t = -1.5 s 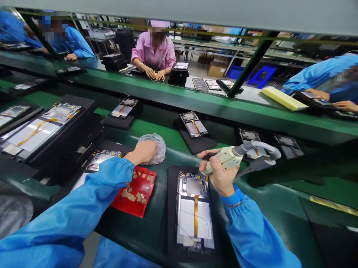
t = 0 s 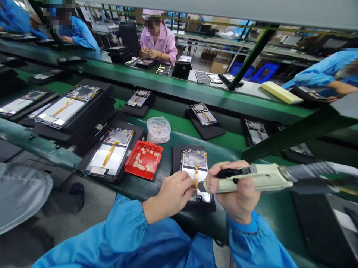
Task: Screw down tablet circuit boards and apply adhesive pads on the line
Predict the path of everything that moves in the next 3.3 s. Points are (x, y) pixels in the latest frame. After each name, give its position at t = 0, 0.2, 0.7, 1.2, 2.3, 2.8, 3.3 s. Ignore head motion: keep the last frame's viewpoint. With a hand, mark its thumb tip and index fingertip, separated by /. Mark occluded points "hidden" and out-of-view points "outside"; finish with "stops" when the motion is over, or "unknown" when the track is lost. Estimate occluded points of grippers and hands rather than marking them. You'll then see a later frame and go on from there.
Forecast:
cream electric screwdriver: (252, 179) (247, 197) (215, 210) (209, 212) (230, 213) (231, 224) (244, 209)
open tablet on black foam pad: (195, 171) (195, 171) (195, 171) (195, 171) (195, 171) (195, 171) (203, 179)
left hand: (193, 187)/(194, 190) (192, 195)/(193, 196) (178, 198)/(179, 199) (182, 200)/(185, 203) (178, 193)/(181, 192) (177, 191)/(172, 183) (191, 189)/(178, 179)
right hand: (243, 179)/(228, 169) (237, 196)/(225, 181) (207, 207)/(203, 192) (201, 214)/(197, 198) (219, 213)/(215, 198) (219, 225)/(214, 205) (223, 196)/(217, 192)

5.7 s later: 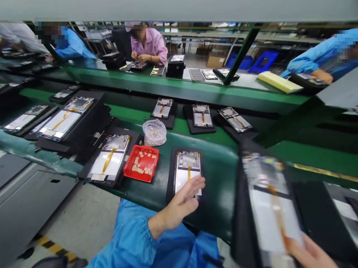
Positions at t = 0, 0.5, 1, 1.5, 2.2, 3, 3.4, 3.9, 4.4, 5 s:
open tablet on black foam pad: (271, 208) (193, 171) (188, 172) stops
small black wired strip: hidden hidden hidden (179, 183) (177, 187) (175, 189) (174, 190) (174, 191) (192, 187) (199, 194)
left hand: (200, 198)/(205, 178) (166, 197)/(168, 195) (174, 184)/(179, 185) (172, 190)/(177, 192) (170, 192)/(175, 193) (169, 198)/(174, 196) (167, 199)/(172, 198) (168, 197)/(172, 201) (141, 162)/(140, 165) (152, 186)/(157, 184)
right hand: (268, 226)/(257, 205) (201, 182)/(205, 177) (173, 195)/(169, 197) (176, 187)/(176, 190) (175, 189)/(175, 197) (172, 191)/(173, 199) (172, 193)/(172, 201) (172, 193)/(173, 202) (198, 191)/(193, 193) (205, 200)/(198, 200)

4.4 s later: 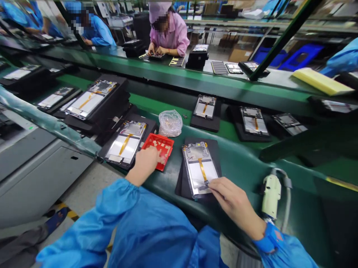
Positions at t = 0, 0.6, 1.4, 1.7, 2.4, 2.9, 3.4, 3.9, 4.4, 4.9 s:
open tablet on black foam pad: (205, 106) (205, 106) (205, 106) (205, 106) (229, 117) (202, 161) stops
small black wired strip: (206, 184) (211, 192) hidden hidden hidden hidden hidden hidden hidden hidden
small black wired strip: hidden hidden hidden hidden hidden hidden (203, 175) (195, 179) (192, 180) (189, 181)
left hand: (156, 152)/(153, 155) (166, 177)/(170, 175) (201, 213)/(206, 201) (207, 140)/(208, 136) (209, 130)/(202, 118) (190, 174)/(186, 177) (184, 170)/(184, 172) (189, 183)/(194, 185) (186, 185)/(191, 189) (184, 185)/(188, 192)
right hand: (213, 189)/(207, 190) (218, 200)/(210, 198) (224, 205)/(213, 193) (239, 137)/(239, 131) (242, 130)/(239, 126) (220, 178)/(224, 168) (204, 178)/(205, 182) (197, 182)/(194, 188) (193, 183)/(191, 189) (190, 184)/(189, 192)

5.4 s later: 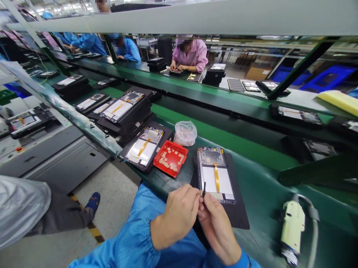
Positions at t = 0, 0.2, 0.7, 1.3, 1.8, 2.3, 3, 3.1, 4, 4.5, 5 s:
small black wired strip: (204, 189) (203, 190) (201, 192) (200, 193) (200, 192) (199, 193) (197, 200) (197, 200) hidden hidden hidden
left hand: (196, 195)/(200, 199) (196, 197)/(200, 200) (195, 198)/(198, 205) (194, 197)/(197, 204) (192, 198)/(195, 202) (191, 197)/(196, 201) (192, 198)/(196, 203) (192, 198)/(196, 204) (190, 200)/(195, 209) stops
right hand: (205, 193)/(202, 201) (205, 193)/(201, 204) (202, 194)/(199, 204) (203, 194)/(200, 206) (197, 197)/(196, 206) (198, 196)/(196, 205) (199, 199)/(197, 208) (199, 200)/(197, 208) (196, 202)/(197, 210) stops

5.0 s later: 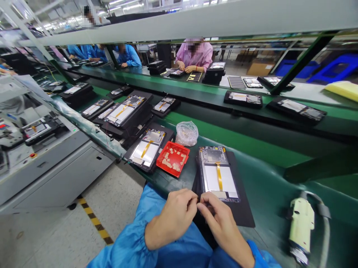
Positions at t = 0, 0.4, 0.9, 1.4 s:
left hand: (192, 200)/(197, 208) (191, 198)/(197, 203) (170, 158)/(173, 155) (189, 186)/(195, 184)
right hand: (199, 203)/(200, 210) (199, 204)/(202, 210) (239, 203)/(232, 200) (237, 210)/(224, 203)

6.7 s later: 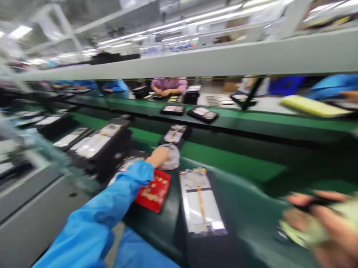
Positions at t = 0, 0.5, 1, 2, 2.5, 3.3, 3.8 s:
cream electric screwdriver: hidden (300, 215) (280, 199) (210, 148) (205, 144) (202, 144) (197, 145)

